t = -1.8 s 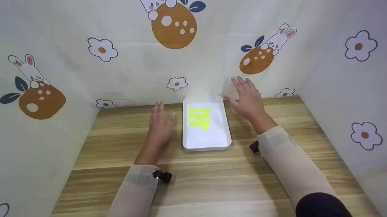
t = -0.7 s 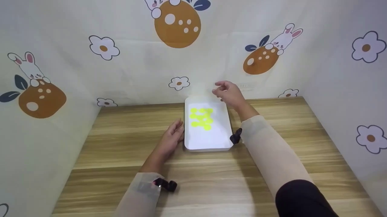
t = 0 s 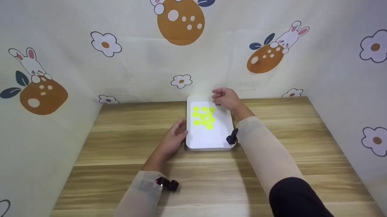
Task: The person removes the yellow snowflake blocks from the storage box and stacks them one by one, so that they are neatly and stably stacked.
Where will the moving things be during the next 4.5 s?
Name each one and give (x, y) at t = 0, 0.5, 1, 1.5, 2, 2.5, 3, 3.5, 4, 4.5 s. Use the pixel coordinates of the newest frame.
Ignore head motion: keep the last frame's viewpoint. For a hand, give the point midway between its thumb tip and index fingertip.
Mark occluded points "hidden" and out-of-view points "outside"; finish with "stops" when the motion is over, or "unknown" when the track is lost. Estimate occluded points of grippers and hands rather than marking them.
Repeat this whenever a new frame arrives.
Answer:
yellow snowflake block: (212, 110) (212, 110) (212, 110) (212, 110) (212, 109) (212, 108) (211, 101) (215, 93) (232, 94) (242, 98)
right hand: (210, 98) (210, 103) (209, 107) (211, 110) (211, 109) (210, 110) (208, 104) (212, 94) (229, 95) (241, 99)

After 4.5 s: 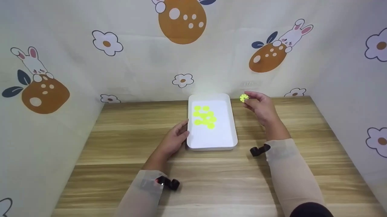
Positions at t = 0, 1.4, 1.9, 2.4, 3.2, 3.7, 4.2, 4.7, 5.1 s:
yellow snowflake block: (244, 98) (251, 110) stops
right hand: (243, 98) (253, 109) (254, 109) (256, 109) (246, 101) (231, 100) (214, 96) (206, 100) (206, 105)

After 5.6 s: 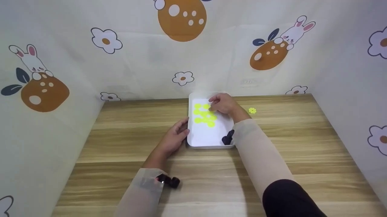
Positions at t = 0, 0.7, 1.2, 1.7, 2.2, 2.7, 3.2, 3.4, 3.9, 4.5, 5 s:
yellow snowflake block: (210, 112) (209, 110) (210, 109) (212, 98) (223, 94) (239, 97) (247, 98) (251, 101) (254, 106) (253, 109) (252, 110)
right hand: (207, 108) (208, 112) (208, 107) (211, 95) (222, 92) (238, 96) (247, 98) (251, 100) (255, 106) stops

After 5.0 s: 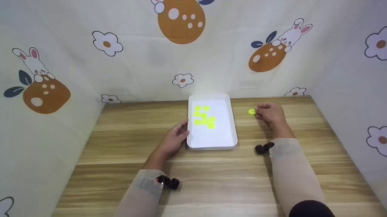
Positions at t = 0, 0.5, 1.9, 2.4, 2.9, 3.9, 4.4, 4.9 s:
right hand: (254, 110) (255, 110) (255, 110) (253, 105) (241, 97) (208, 103) (208, 112) (209, 118)

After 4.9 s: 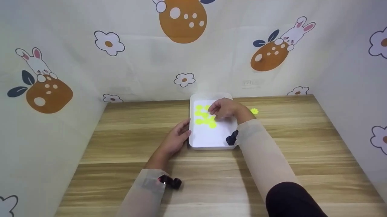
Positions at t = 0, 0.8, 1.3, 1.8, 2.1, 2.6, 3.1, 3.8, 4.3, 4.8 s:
yellow snowflake block: (213, 118) (213, 115) (209, 111) (213, 100) (223, 96) (239, 98) (250, 100) (256, 108) (254, 110) (254, 111)
right hand: (211, 118) (211, 117) (208, 111) (211, 100) (222, 96) (239, 96) (251, 99) (257, 106) stops

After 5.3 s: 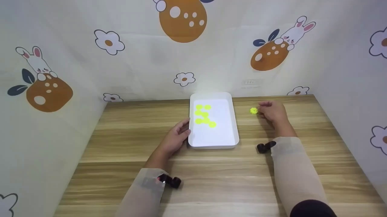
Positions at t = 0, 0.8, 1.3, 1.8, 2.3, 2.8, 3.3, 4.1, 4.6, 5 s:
yellow snowflake block: (212, 124) (212, 124) (212, 124) (212, 124) (212, 124) (212, 124) (213, 122) (208, 117) (211, 107) (221, 102)
right hand: (256, 108) (239, 104) (214, 103) (206, 111) (209, 120) (211, 124) (212, 123) (207, 116) (209, 105) (219, 102)

